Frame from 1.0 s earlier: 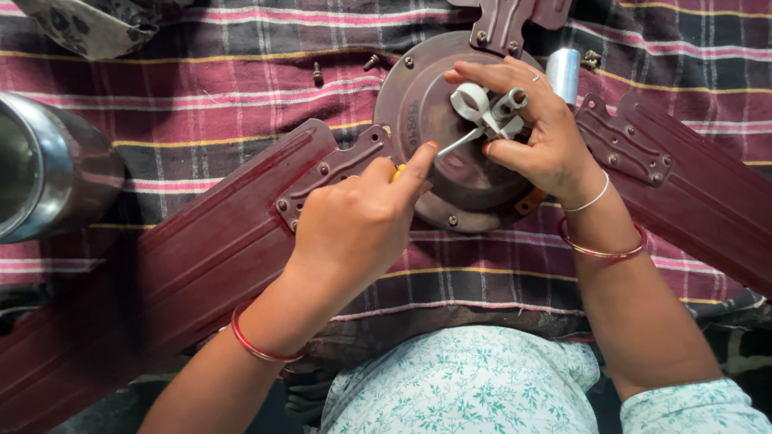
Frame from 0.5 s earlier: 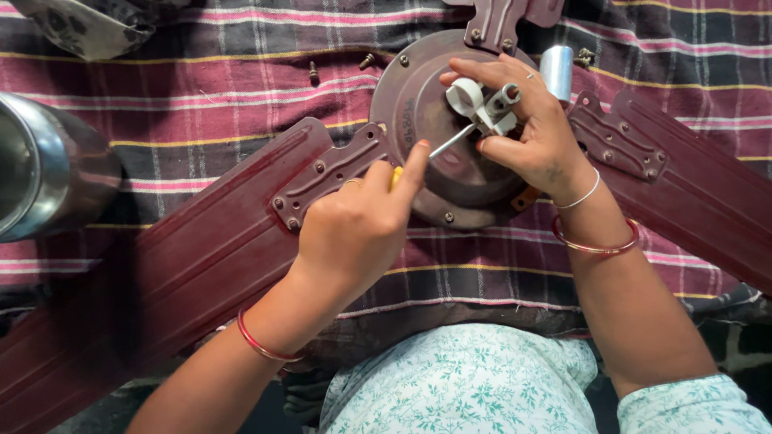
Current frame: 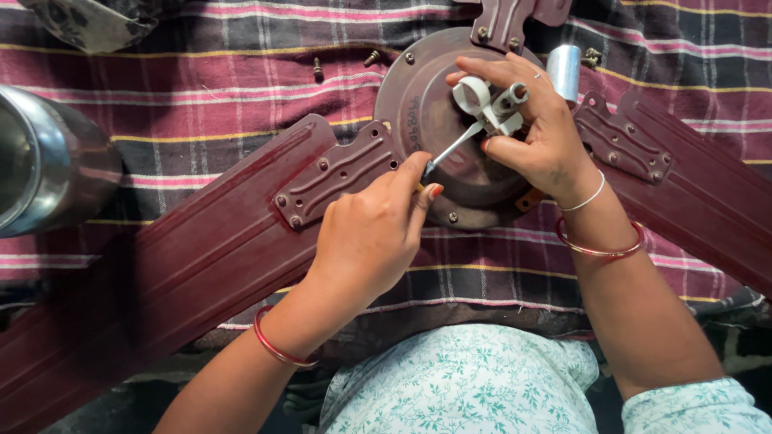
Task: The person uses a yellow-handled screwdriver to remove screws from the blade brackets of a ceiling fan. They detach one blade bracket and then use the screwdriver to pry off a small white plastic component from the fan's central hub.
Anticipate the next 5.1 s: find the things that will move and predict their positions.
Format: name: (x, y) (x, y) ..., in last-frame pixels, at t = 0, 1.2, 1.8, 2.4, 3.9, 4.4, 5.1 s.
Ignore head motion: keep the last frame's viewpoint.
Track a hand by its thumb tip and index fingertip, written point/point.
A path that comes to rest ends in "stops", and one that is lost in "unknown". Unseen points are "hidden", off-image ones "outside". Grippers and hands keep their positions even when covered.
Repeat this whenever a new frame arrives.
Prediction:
left hand: (433, 192)/(425, 160) (415, 192)/(406, 163) (424, 197)/(411, 158) (432, 207)/(418, 179) (410, 197)/(398, 173) (401, 186)/(392, 150) (404, 204)/(396, 174)

